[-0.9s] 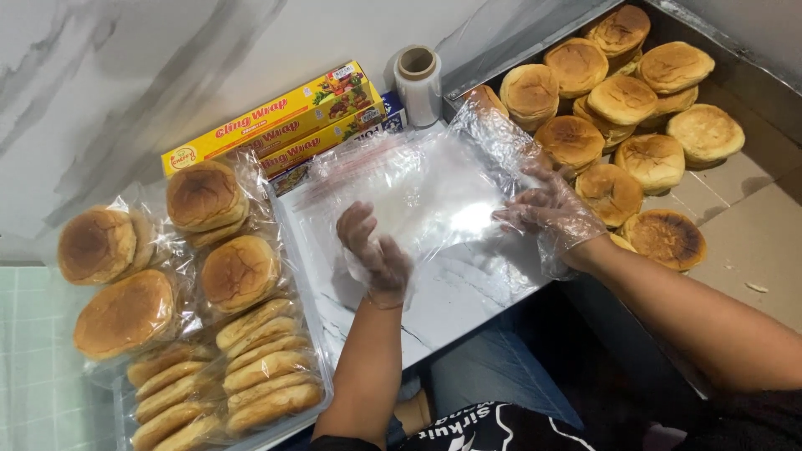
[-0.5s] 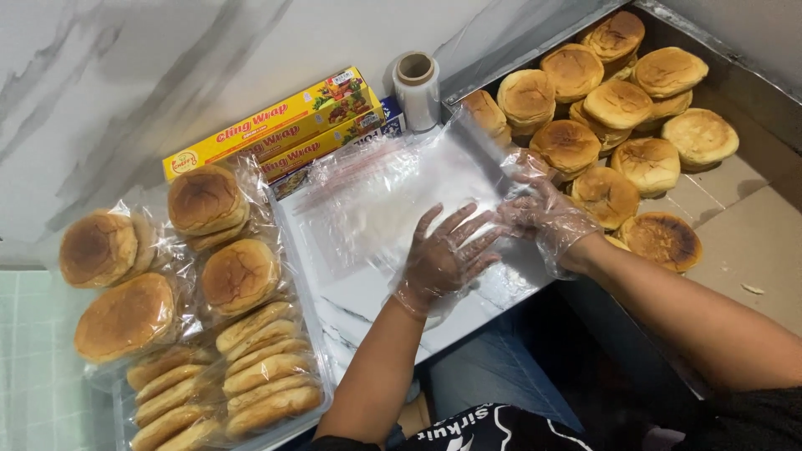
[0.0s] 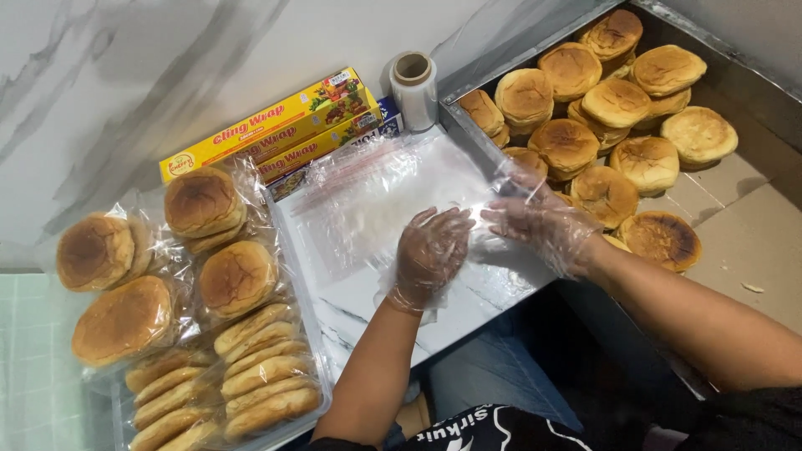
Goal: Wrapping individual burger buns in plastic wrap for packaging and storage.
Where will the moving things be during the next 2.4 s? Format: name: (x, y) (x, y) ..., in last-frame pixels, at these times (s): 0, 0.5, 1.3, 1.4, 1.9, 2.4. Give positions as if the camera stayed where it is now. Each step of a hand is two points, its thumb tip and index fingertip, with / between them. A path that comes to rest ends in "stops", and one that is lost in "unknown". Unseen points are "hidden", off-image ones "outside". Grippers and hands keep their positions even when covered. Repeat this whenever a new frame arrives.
clear plastic wrapping bag: (499, 232) (478, 255) (481, 260) (480, 261) (478, 262) (488, 263)
left hand: (465, 236)/(471, 230) (454, 237)/(469, 228) (512, 305)/(530, 291) (510, 301)/(530, 285) (427, 230)/(435, 203) (444, 227)/(441, 217)
right hand: (512, 213)/(510, 174) (485, 249)/(470, 239) (482, 276)/(458, 234) (479, 272)/(460, 234) (500, 265)/(486, 250) (665, 236)/(683, 198)

